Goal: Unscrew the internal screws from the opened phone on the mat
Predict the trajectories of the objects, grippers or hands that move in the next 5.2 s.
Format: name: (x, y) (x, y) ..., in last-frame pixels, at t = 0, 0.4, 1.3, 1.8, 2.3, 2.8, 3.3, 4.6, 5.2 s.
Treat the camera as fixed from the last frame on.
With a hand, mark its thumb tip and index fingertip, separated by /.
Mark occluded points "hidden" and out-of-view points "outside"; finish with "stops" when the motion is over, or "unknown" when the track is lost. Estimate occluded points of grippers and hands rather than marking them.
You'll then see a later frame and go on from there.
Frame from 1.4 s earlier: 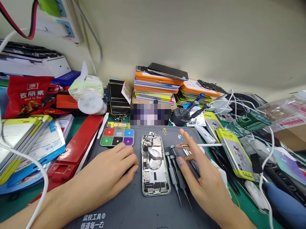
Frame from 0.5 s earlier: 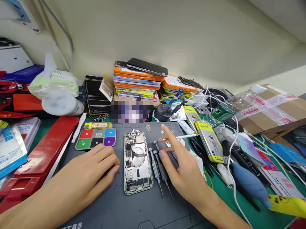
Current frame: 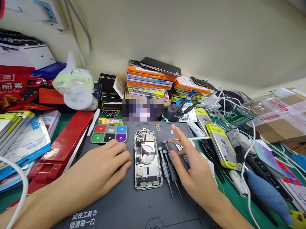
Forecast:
left hand: (127, 161)/(126, 168) (127, 161)/(131, 164) (127, 162)/(132, 165) (127, 161)/(131, 164) (127, 161)/(128, 167) stops

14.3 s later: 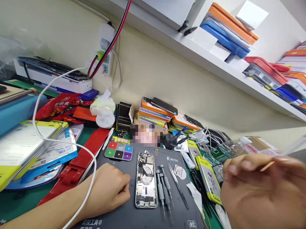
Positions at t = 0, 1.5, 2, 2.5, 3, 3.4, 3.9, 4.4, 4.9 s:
slim white cigarette: (283, 155) (173, 156) stops
right hand: (270, 160)/(277, 163) (174, 162)/(170, 166) stops

